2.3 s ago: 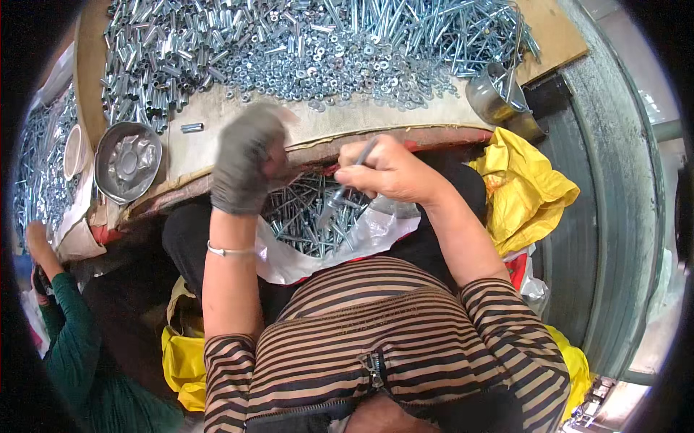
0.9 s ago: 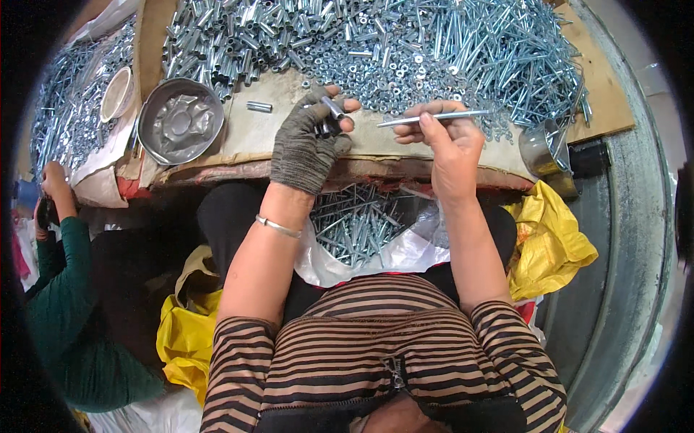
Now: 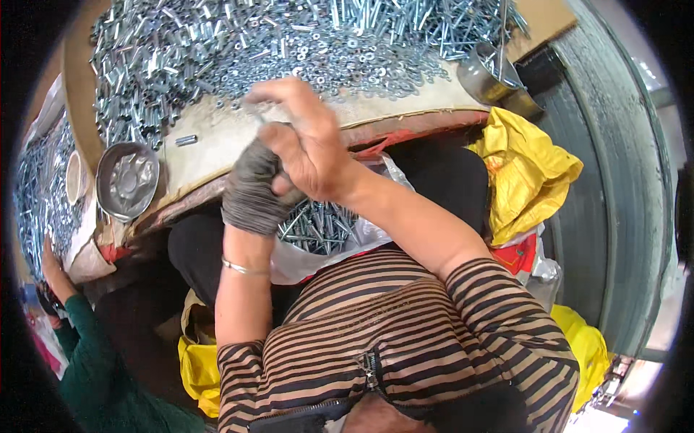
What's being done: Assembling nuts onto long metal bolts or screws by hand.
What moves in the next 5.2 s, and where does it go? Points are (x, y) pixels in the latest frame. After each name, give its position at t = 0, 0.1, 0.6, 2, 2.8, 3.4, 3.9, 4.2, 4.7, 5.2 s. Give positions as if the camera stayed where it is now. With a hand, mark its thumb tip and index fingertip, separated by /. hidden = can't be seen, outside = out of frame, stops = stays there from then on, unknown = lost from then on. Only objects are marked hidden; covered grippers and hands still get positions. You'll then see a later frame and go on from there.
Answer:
long steel bolt: (264, 122) (267, 122) (257, 110) (335, 122) (302, 103) (333, 123) (336, 119) (336, 118) (331, 104) (326, 94)
short metal sleeve: (269, 128) (271, 130) (286, 139) hidden hidden hidden hidden hidden hidden hidden
left hand: (268, 132)/(279, 133) (280, 135)/(288, 139) (285, 120)/(291, 123) (343, 166)/(343, 168) (321, 155)/(318, 149) (332, 164)/(326, 155) (340, 169)/(340, 164) (340, 167)/(338, 168) (319, 147)/(308, 141) (325, 149)/(316, 140)
right hand: (268, 135)/(265, 100) (261, 125)/(262, 103) (361, 92)/(358, 83) (349, 76)/(337, 80) (333, 94)/(336, 85) (347, 77)/(344, 72) (351, 81)/(347, 75) (354, 74)/(353, 70) (363, 90)/(358, 59) (283, 114)/(274, 116)

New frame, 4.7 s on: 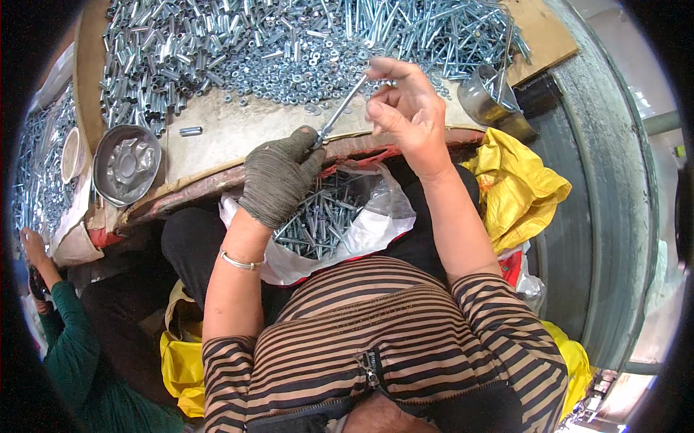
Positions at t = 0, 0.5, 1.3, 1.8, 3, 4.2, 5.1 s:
long steel bolt: hidden hidden hidden hidden hidden (333, 128) (285, 124)
left hand: (322, 152)/(311, 146) (328, 155)/(319, 146) (334, 153)/(323, 153) (333, 151)/(323, 145) (289, 121)/(294, 121) (272, 125)/(298, 110) (232, 114)/(249, 113)
right hand: (374, 101)/(371, 71) (293, 117)/(281, 118) (330, 98)/(325, 106) (332, 118)/(343, 128) (435, 65)/(431, 61) (358, 143)/(357, 140) (307, 104)/(320, 85)

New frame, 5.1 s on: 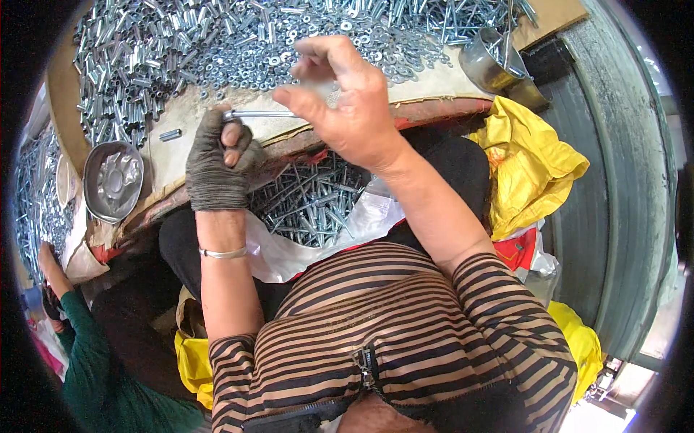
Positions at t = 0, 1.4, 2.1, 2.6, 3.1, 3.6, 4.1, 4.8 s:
long steel bolt: (266, 114) (239, 103) (238, 104) (249, 104) (231, 105) (235, 99) (247, 96) (269, 93)
left hand: (208, 112)/(224, 108) (259, 113)/(270, 118) (259, 110)/(270, 123) (270, 115)/(276, 132) (250, 107)/(264, 114) (258, 106)/(270, 120) (271, 109)/(277, 128) (283, 122)/(281, 130)
right hand: (279, 91)/(293, 68) (379, 77)/(371, 71) (362, 76)/(366, 75) (378, 78)/(380, 77) (449, 37)/(450, 38) (340, 84)/(346, 80) (362, 78)/(364, 75) (344, 82)/(358, 73)

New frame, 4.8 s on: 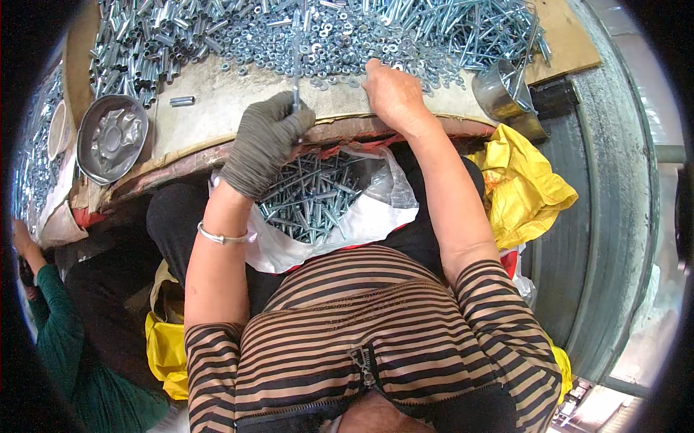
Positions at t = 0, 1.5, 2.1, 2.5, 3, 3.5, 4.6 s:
long steel bolt: (297, 78) (337, 95) (348, 85) (340, 76) (319, 64) (366, 98) hidden
left hand: (305, 110)/(300, 118) (324, 137)/(309, 140) (319, 126)/(307, 121) (320, 132)/(308, 127) (313, 117)/(298, 119) (331, 132)/(318, 128) (309, 116)/(314, 114)
right hand: (364, 84)/(378, 78) (377, 57)/(367, 55) (363, 82)/(365, 55) (293, 98)/(282, 88) (378, 66)/(351, 79) (345, 91)/(357, 114) (455, 57)/(452, 54)

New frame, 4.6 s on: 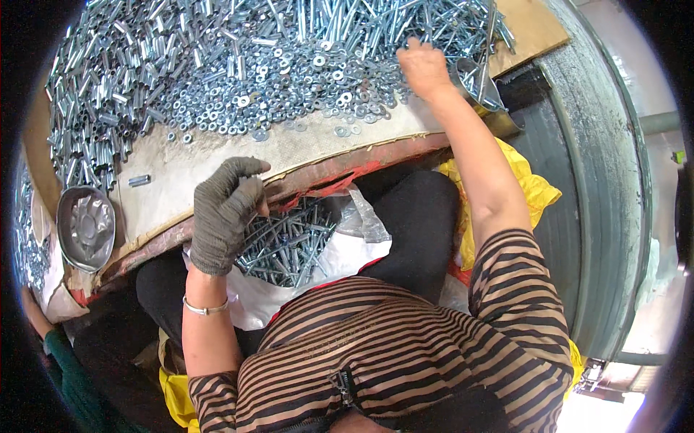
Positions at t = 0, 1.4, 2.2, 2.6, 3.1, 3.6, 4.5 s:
long steel bolt: hidden (300, 161) (307, 156) (236, 176) (228, 156) (227, 155) (298, 168)
left hand: (257, 179)/(264, 173) (238, 173)/(266, 167) (249, 177)/(255, 173) (239, 176)/(255, 184) (246, 166)/(257, 181) (249, 165)/(256, 178) (270, 201)/(263, 191)
right hand: (410, 64)/(407, 61) (372, 104)/(350, 115) (369, 121)/(342, 127) (253, 216)/(263, 225) (335, 116)/(333, 110) (341, 104)/(349, 100) (331, 139)/(327, 136)

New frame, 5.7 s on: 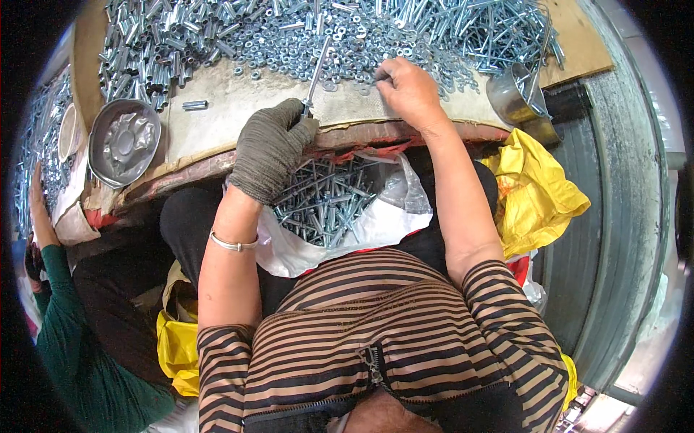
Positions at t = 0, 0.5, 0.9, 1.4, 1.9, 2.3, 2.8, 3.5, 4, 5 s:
long steel bolt: (316, 79) (325, 80) (341, 96) (365, 111) (402, 123) (318, 93) (400, 129) (414, 145) hidden hidden
left hand: (315, 123)/(305, 125) (318, 125)/(306, 125) (326, 133)/(311, 130) (346, 150)/(335, 145) (371, 175)/(360, 164) (317, 134)/(308, 139) (369, 168)/(356, 159) (376, 175)/(369, 164) (217, 114)/(210, 108) (229, 60)/(215, 61)
right hand: (378, 83)/(381, 76) (382, 78)/(385, 73) (379, 72)/(378, 66) (388, 97)/(390, 77) (363, 153)/(348, 132) (428, 122)/(381, 109) (394, 123)/(384, 129) (398, 143)/(404, 166) (390, 114)/(398, 100) (392, 107)/(400, 106)

